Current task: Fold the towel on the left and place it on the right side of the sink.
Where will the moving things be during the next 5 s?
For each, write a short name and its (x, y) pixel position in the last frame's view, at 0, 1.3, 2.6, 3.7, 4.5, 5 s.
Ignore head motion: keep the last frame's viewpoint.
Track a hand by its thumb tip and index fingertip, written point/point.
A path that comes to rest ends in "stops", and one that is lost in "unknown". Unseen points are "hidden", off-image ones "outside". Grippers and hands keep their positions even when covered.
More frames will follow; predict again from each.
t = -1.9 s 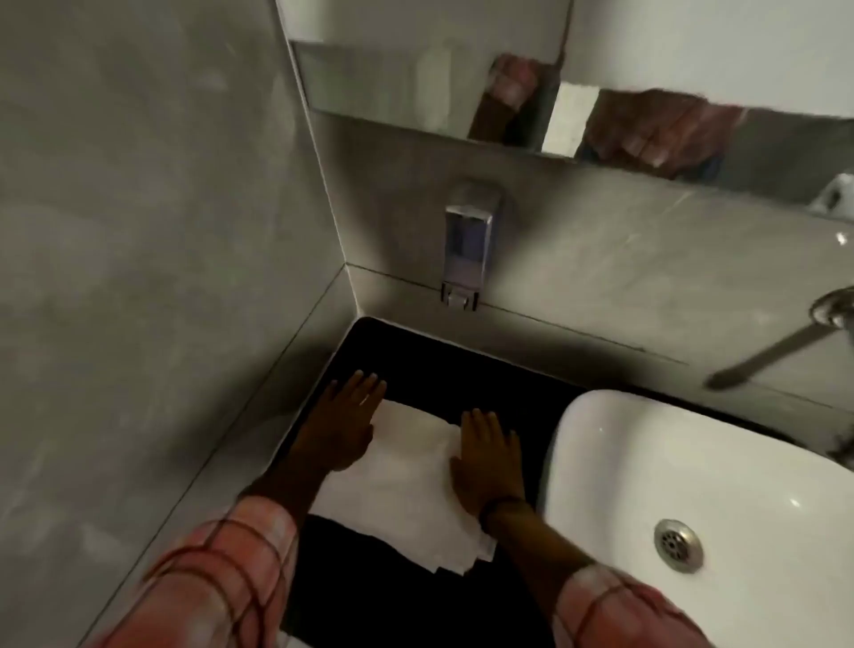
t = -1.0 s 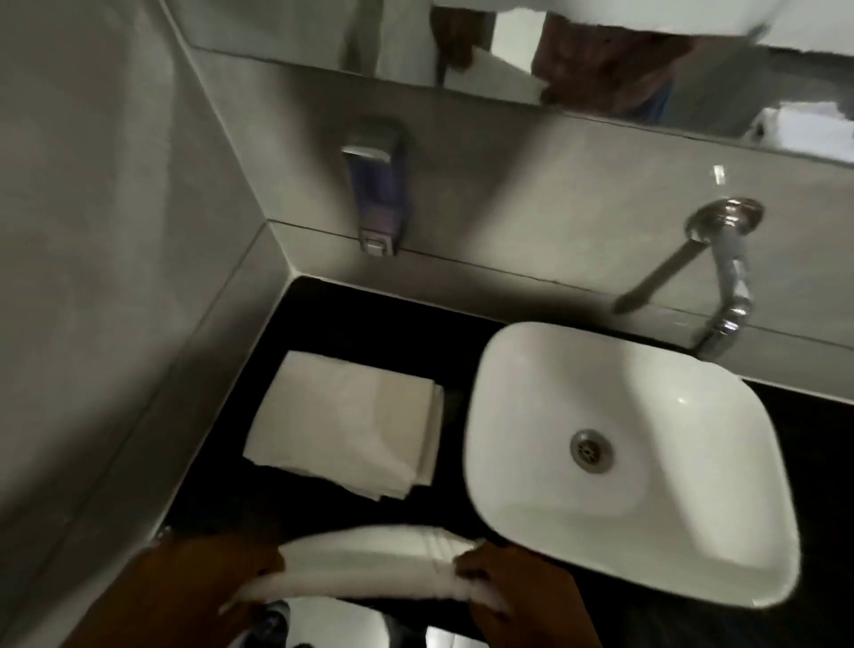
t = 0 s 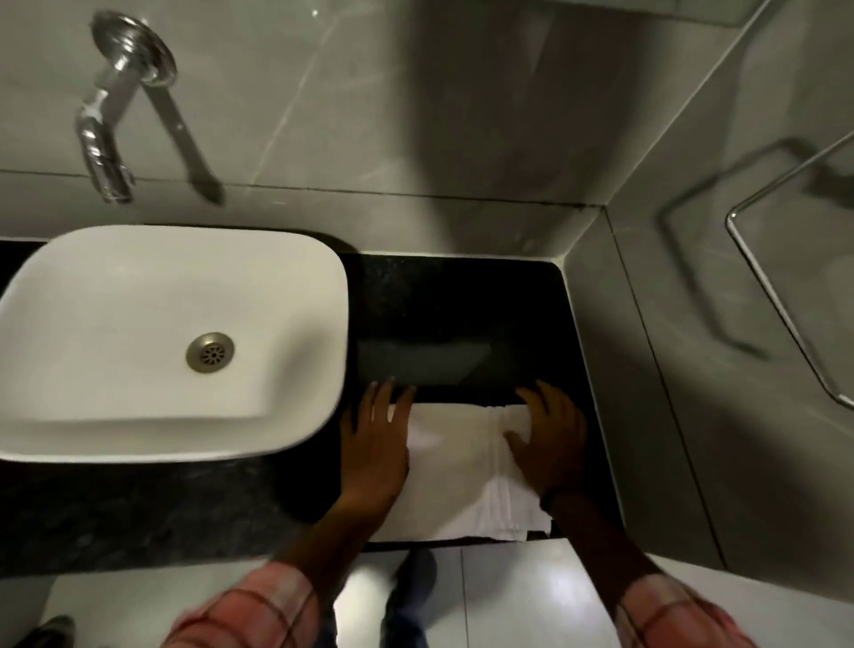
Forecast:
white hand towel: (460, 472) (442, 461) (448, 425) (534, 335) (565, 292) (561, 291)
left hand: (395, 446)/(405, 392) (394, 562)/(419, 527) (411, 478)/(408, 435) (538, 320)/(522, 289) (571, 273)/(537, 262) unknown
right hand: (509, 436)/(521, 400) (507, 555)/(495, 524) (487, 488)/(492, 445) (559, 365)/(528, 374) (599, 318)/(564, 333) unknown

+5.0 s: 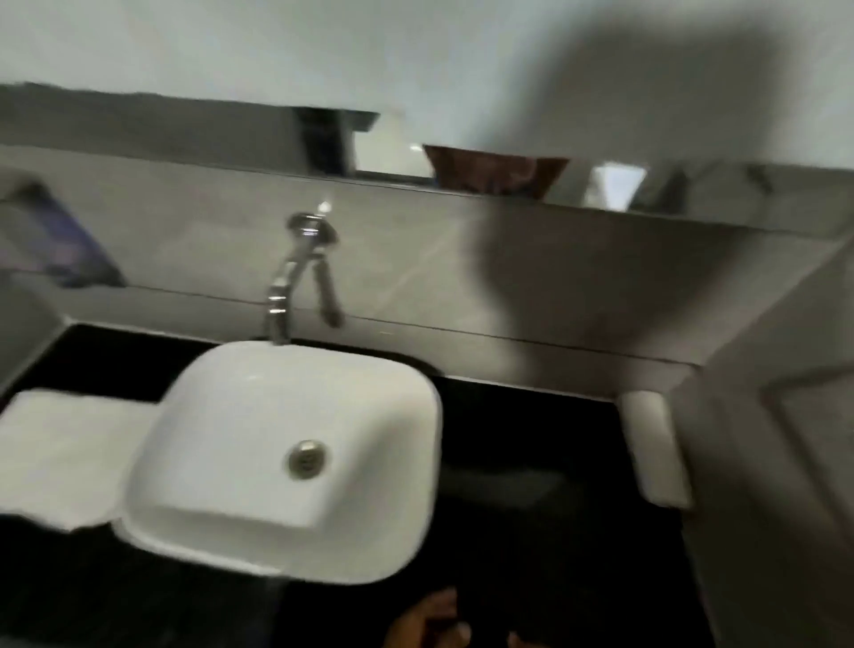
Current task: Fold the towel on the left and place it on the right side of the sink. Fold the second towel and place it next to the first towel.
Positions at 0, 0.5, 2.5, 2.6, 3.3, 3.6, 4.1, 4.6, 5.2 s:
white hand towel: (69, 454) (69, 454) outside outside (551, 635) (557, 578) (539, 647) (540, 624) (552, 600)

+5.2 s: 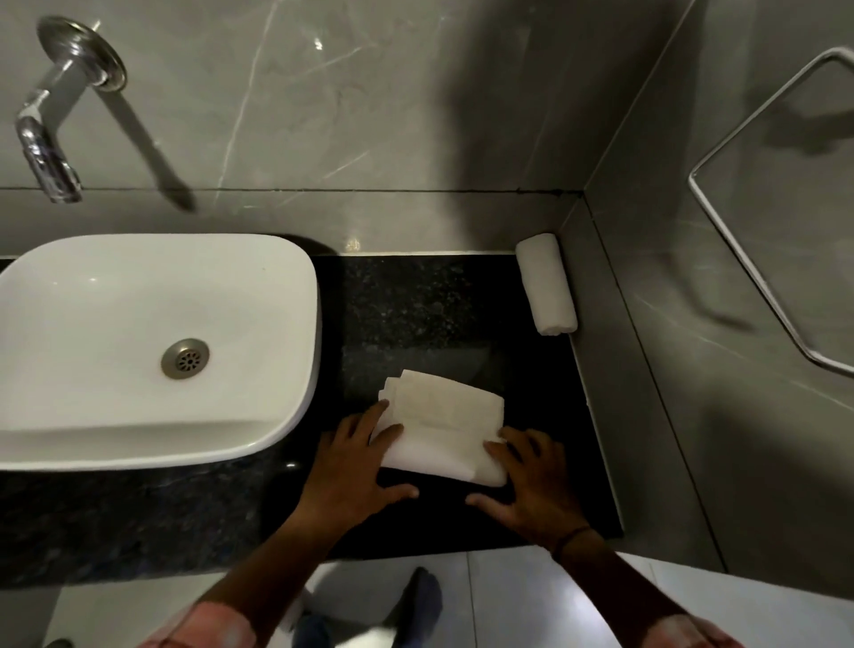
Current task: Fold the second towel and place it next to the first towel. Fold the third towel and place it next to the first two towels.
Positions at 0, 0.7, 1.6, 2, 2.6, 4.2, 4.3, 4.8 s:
white hand towel: (443, 428) (475, 394) (517, 289) (510, 289) stops
white hand towel: outside outside outside outside outside hidden hidden (442, 476)
left hand: (411, 485)/(398, 434) (470, 383)/(454, 353) (515, 280)/(505, 254) (491, 344)/(488, 307) outside unknown
right hand: (477, 493)/(490, 453) (502, 427)/(497, 450) (534, 319)/(503, 336) (528, 367)/(495, 393) outside unknown

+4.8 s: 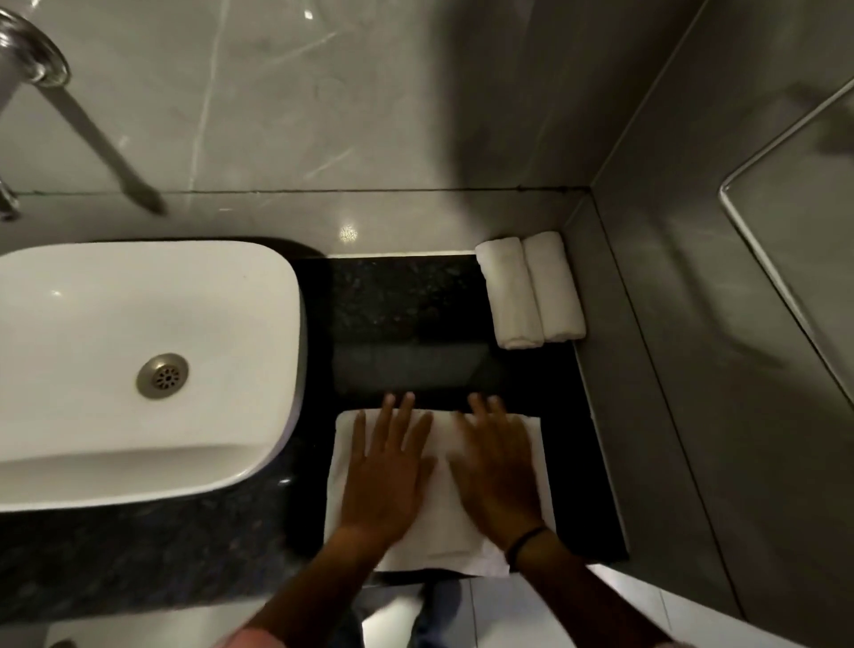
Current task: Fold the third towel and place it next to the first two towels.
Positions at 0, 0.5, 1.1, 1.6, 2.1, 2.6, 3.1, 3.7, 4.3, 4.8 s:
white hand towel: (439, 490) (441, 474) (430, 492) (430, 480) (431, 470) (432, 458) (437, 437) (460, 364) (480, 288) (473, 273)
left hand: (427, 460)/(425, 417) (398, 486)/(382, 427) (377, 637)/(400, 567) outside/(399, 560) (399, 510)/(374, 506) (392, 515)/(398, 481) (398, 495)/(395, 454) (460, 356)/(446, 320) (483, 276)/(478, 244) (480, 250)/(450, 271)
right hand: (453, 461)/(459, 415) (490, 474)/(512, 426) (518, 587)/(495, 559) (504, 532)/(493, 535) (491, 505)/(510, 503) (492, 516)/(488, 482) (485, 495)/(489, 457) (477, 396)/(460, 421) (490, 317)/(464, 333) (494, 306)/(520, 315)

